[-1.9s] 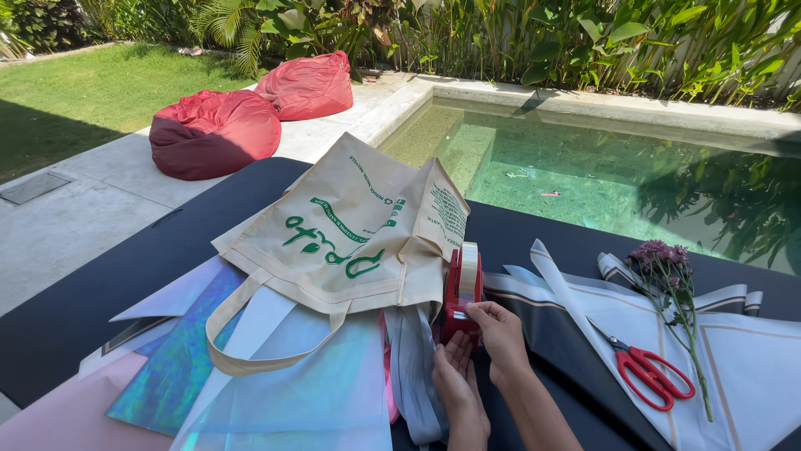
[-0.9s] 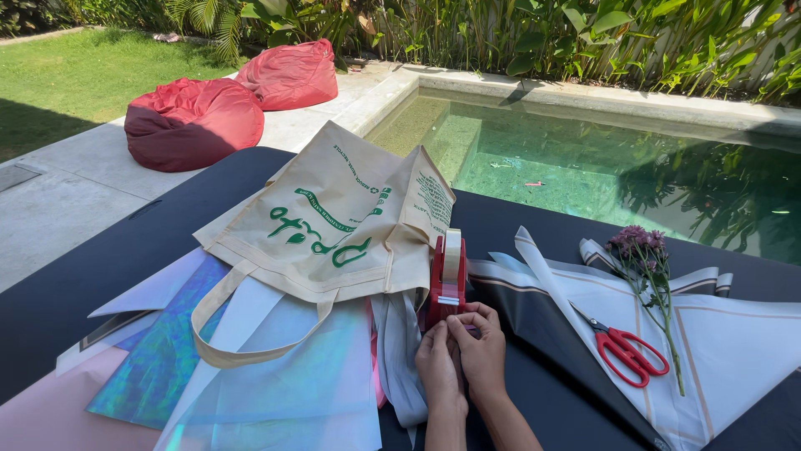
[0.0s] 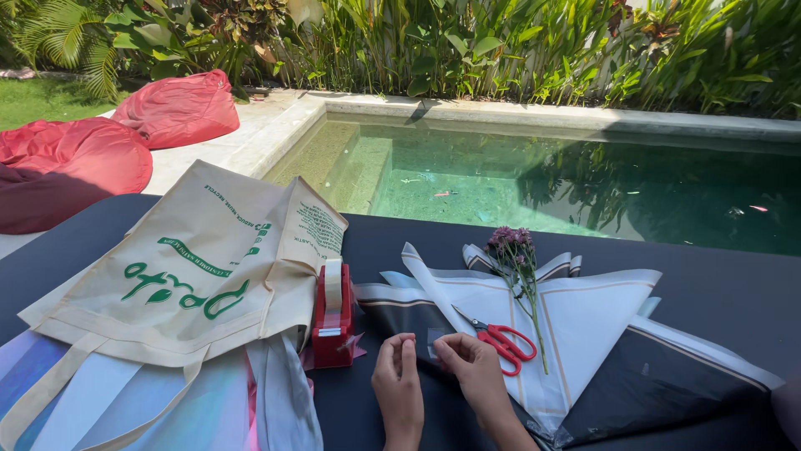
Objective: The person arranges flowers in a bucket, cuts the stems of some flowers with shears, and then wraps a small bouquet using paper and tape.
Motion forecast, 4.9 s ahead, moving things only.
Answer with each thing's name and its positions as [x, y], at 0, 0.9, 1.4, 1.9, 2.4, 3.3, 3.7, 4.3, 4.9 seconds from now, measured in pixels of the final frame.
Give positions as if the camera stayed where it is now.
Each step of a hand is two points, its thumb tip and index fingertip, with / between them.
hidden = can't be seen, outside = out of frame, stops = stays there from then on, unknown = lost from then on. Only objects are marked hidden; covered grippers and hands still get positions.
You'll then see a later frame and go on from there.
piece of clear tape: [434, 341] [539, 299] [554, 313] [554, 316] [548, 317] [538, 318] [532, 319] stops
left hand: [406, 343]/[417, 339] [537, 298]/[534, 295] [538, 319]/[538, 307] [539, 333]/[536, 320] [533, 335]/[532, 319] [537, 340]/[529, 309] [535, 341]/[529, 310] [540, 341]/[527, 304] [538, 339]/[524, 302]
right hand: [436, 342]/[433, 349] [548, 302]/[539, 300] [562, 306]/[555, 312] [561, 312]/[555, 316] [556, 311]/[549, 315] [546, 317]/[542, 324] [543, 325]/[537, 327] [535, 316]/[552, 322] [543, 322]/[546, 326]

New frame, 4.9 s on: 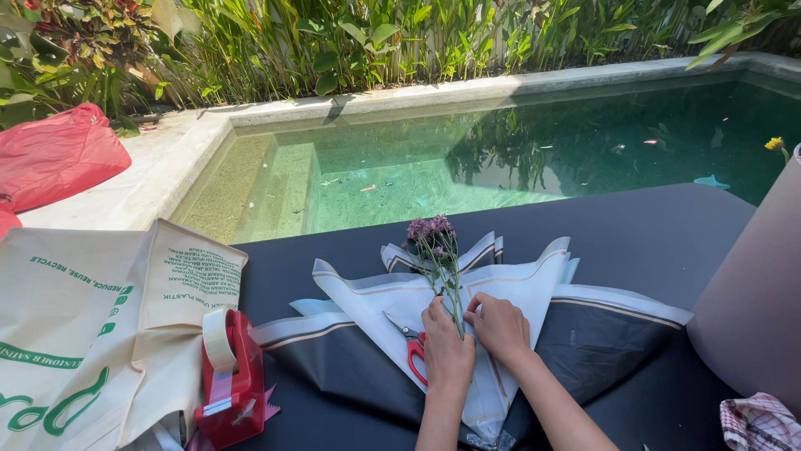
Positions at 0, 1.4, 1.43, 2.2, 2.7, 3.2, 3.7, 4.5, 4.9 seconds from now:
piece of clear tape: hidden [204, 409] [200, 412] [241, 437] [399, 334] [467, 292] [433, 278] [431, 288] [429, 286]
left hand: [465, 335]/[443, 300] [212, 428]/[189, 402] [213, 427]/[189, 402] [220, 430]/[193, 404] [322, 365]/[335, 345] [467, 292]/[459, 287] [423, 285]/[427, 283] [430, 286]/[429, 290] [427, 289]/[426, 283]
right hand: [468, 314]/[472, 317] [203, 394]/[198, 413] [199, 400]/[193, 420] [251, 432]/[251, 442] [400, 335]/[396, 339] [472, 298]/[466, 304] [455, 279]/[448, 268] [457, 285]/[443, 286] [461, 285]/[449, 290]

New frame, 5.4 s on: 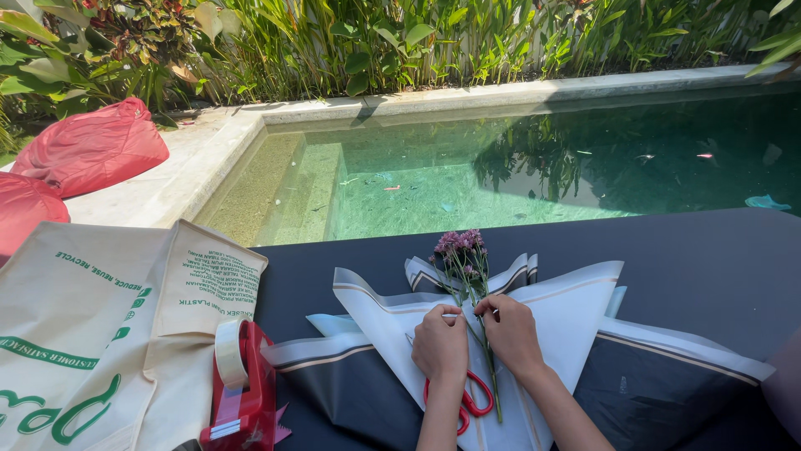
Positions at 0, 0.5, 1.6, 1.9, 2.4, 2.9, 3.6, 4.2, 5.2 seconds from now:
red-handled scissors: [468, 396] [468, 396] [468, 396] [468, 396] [468, 396] [468, 396] [468, 396] [468, 396] [460, 428]
left hand: [455, 318]/[462, 317] [466, 319]/[463, 319] [450, 325]/[453, 310] [440, 325]/[442, 305] [431, 334]/[443, 319] [473, 362]/[464, 335] [477, 348]/[464, 322] [406, 384]/[378, 353] [357, 413]/[333, 378]
right hand: [489, 312]/[476, 316] [490, 313]/[475, 319] [489, 329]/[482, 339] [484, 337]/[462, 317] [484, 340]/[456, 312] [511, 322]/[492, 295] [503, 358]/[493, 328] [509, 397]/[526, 355] outside/[468, 433]

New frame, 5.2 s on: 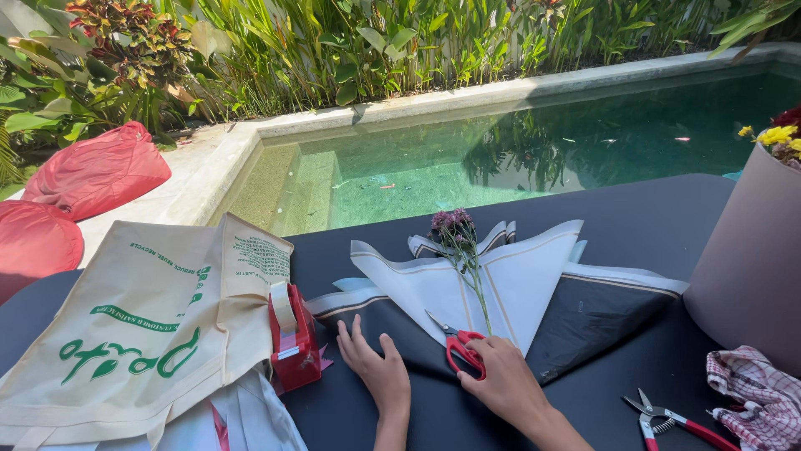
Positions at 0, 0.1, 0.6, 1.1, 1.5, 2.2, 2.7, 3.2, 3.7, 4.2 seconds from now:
left hand: [381, 338]/[360, 316] [383, 346]/[353, 326] [515, 351]/[525, 327] outside outside outside outside outside outside outside
right hand: [460, 373]/[465, 348] [459, 378]/[465, 349] [563, 359]/[555, 338] outside outside outside outside outside outside outside

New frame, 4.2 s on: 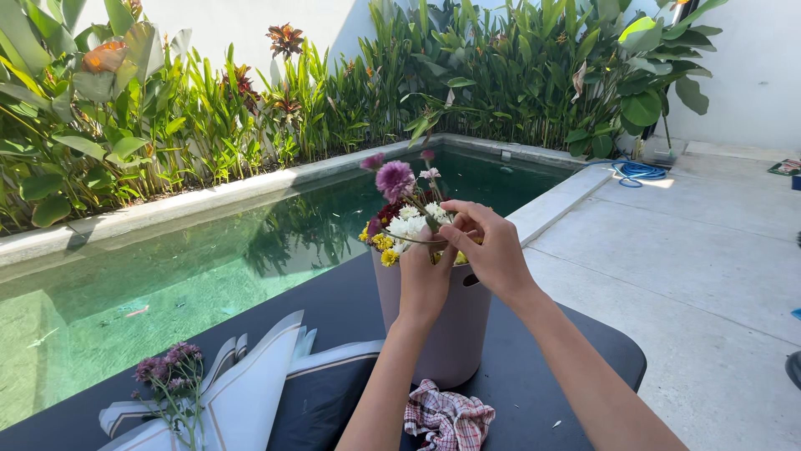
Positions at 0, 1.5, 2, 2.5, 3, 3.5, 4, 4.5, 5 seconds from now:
long branching stem with purple blooms: [419, 219] outside outside outside outside outside outside outside outside
red and white checkered cloth: [448, 417] [448, 417] [448, 417] [448, 417] [448, 417] [448, 417] [448, 417] [526, 414] [454, 417]
left hand: [457, 239]/[455, 235] outside outside outside outside outside outside outside outside
right hand: [444, 225]/[442, 206] outside outside outside outside outside outside outside/[562, 432] [466, 430]/[464, 421]

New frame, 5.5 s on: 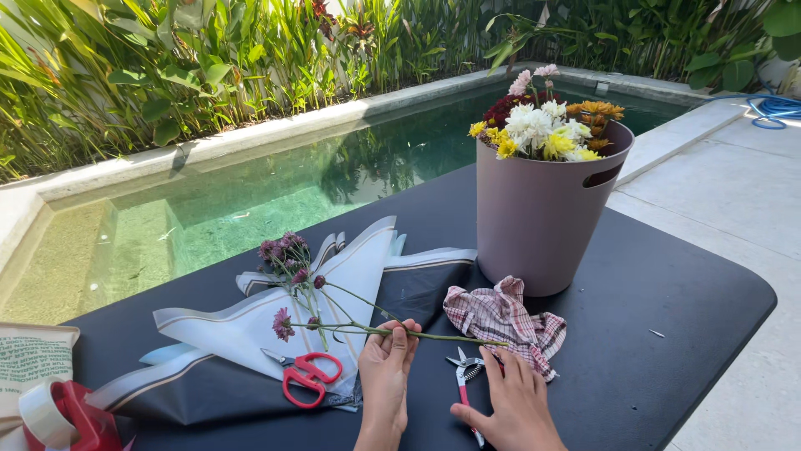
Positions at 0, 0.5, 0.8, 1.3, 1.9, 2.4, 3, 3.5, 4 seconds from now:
long branching stem with purple blooms: [379, 331] [426, 340] [530, 360] [610, 393] [594, 393] [601, 397] [465, 343] [368, 342] [378, 334]
red-handled pruning shears: [468, 372] [531, 411] outside outside outside outside [605, 440] [470, 410] [449, 407]
red and white checkered cloth: [507, 323] [507, 323] [507, 323] [507, 323] [507, 323] [507, 323] [507, 323] [507, 323] [523, 318]
left hand: [398, 328]/[400, 326] [440, 337]/[443, 334] [541, 358]/[543, 358] [628, 399]/[622, 395] [615, 397]/[611, 394] [623, 404]/[619, 401] [483, 343]/[479, 343] [380, 339]/[379, 336] [403, 336]/[406, 335]
right hand: [455, 398]/[485, 344] [528, 443]/[537, 394] outside outside outside outside [546, 448]/[572, 410] [448, 404]/[474, 369] [530, 326]/[524, 315]

